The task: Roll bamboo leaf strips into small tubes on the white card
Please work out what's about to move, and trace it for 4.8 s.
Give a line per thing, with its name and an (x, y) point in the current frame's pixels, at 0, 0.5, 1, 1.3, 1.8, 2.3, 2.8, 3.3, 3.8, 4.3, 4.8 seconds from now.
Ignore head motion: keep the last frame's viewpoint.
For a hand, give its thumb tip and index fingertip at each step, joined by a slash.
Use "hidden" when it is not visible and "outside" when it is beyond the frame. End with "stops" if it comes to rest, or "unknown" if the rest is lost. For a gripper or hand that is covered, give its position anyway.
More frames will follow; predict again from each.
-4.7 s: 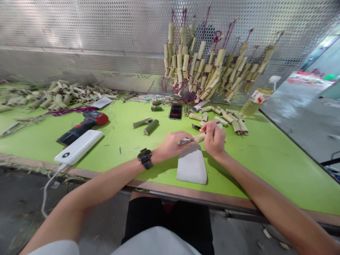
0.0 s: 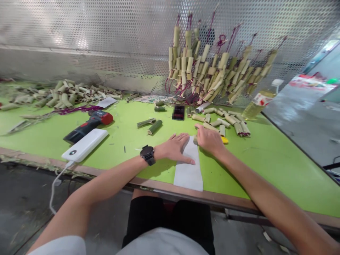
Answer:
white card: (189, 165) (190, 167) (190, 167) (190, 167) (190, 171) (188, 173) (188, 172) (186, 169) (189, 163) (191, 152) (189, 149)
left hand: (196, 164)/(191, 136) (201, 150)/(195, 143) (197, 140)/(190, 145) (198, 143)/(198, 139) (195, 141)/(197, 143) (191, 142)/(192, 144) (189, 138)/(189, 141) (194, 158)/(190, 128) (196, 158)/(190, 138) (194, 146)/(194, 142) (193, 141)/(192, 138)
right hand: (199, 130)/(196, 124) (198, 130)/(194, 132) (201, 124)/(197, 132) (205, 121)/(199, 132) (207, 123)/(200, 133) (198, 130)/(195, 139) (197, 129)/(193, 139) (202, 126)/(196, 138) (198, 127)/(195, 139) (199, 127)/(196, 138) (198, 128)/(194, 133)

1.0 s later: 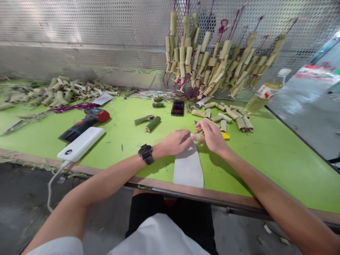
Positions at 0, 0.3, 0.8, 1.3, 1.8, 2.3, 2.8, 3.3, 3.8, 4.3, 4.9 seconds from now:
white card: (189, 164) (189, 164) (189, 169) (187, 171) (187, 170) (185, 167) (188, 161) (189, 150) (187, 147) stops
pale green bamboo tube: (197, 137) (198, 137) (199, 137) (195, 140) (192, 139) (194, 138) (192, 142) (193, 140) (194, 137) (189, 133) (189, 133)
left hand: (196, 137)/(189, 142) (197, 140)/(197, 136) (194, 138)/(196, 140) (190, 139)/(191, 141) (187, 134)/(187, 138) (194, 156)/(189, 125) (196, 155)/(189, 135) (193, 144)/(193, 139) (192, 139)/(191, 135) stops
right hand: (200, 120)/(196, 128) (204, 117)/(199, 129) (206, 119)/(199, 129) (197, 126)/(194, 135) (195, 126)/(193, 136) (201, 122)/(196, 135) (197, 124)/(194, 135) (198, 123)/(195, 135) (196, 125)/(193, 129) (190, 136)/(189, 131) (191, 137)/(188, 131)

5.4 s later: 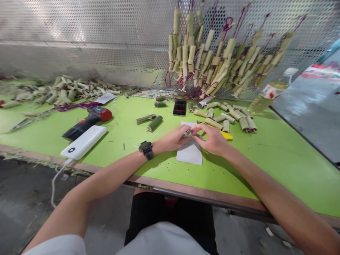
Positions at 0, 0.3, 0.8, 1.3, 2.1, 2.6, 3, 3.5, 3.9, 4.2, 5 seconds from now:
pale green bamboo tube: (190, 133) (190, 133) (191, 133) (192, 134) (192, 142) (192, 145) (191, 145) (189, 145) (188, 145) stops
left hand: (190, 138)/(193, 134) (190, 137)/(193, 134) (190, 136)/(190, 132) (189, 136)/(190, 132) (190, 157)/(190, 131) (189, 158)/(191, 130) unknown
right hand: (194, 137)/(189, 131) (194, 137)/(189, 133) (195, 138)/(187, 134) (197, 132)/(193, 127) (195, 133)/(190, 128) (191, 135)/(187, 131) (193, 138)/(190, 135) (190, 140)/(186, 137) (189, 140)/(184, 137) stops

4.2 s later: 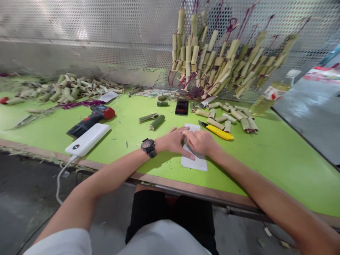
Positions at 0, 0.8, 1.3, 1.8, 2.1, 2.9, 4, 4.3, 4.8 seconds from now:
pale green bamboo tube: (189, 143) (188, 143) (189, 142) (200, 139) stops
left hand: (194, 160)/(194, 135) (195, 161)/(194, 134) (196, 160)/(195, 136) (203, 145)/(197, 138) (202, 140)/(199, 136) (199, 135)/(197, 133) stops
right hand: (189, 138)/(185, 136) (190, 139)/(185, 138) (189, 135)/(186, 133) (203, 123)/(198, 126) (201, 124)/(196, 129) (205, 123)/(198, 128) stops

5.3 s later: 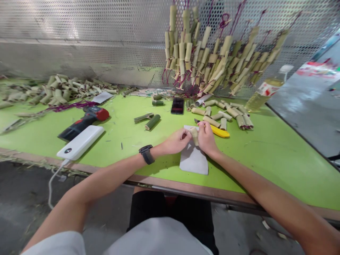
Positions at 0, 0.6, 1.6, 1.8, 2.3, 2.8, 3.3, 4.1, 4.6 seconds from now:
pale green bamboo tube: (195, 137) (195, 137) (198, 132) (197, 134) (197, 136) (197, 137) (196, 132) (190, 129) (192, 129)
left hand: (191, 134)/(189, 139) (194, 137)/(191, 136) (195, 140)/(193, 144) (179, 127)/(182, 126) (194, 137)/(195, 128) (191, 129)/(190, 133) (192, 135)/(184, 134) (197, 134)/(193, 129) (192, 133)/(190, 126)

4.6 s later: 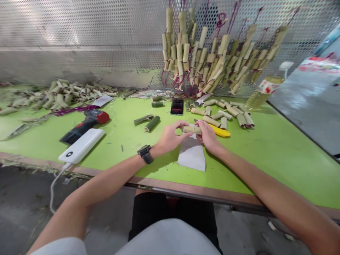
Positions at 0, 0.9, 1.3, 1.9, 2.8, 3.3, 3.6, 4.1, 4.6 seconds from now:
left hand: (192, 134)/(190, 127) (190, 132)/(189, 126) (189, 130)/(187, 125) (194, 148)/(191, 136) (194, 147)/(190, 139) stops

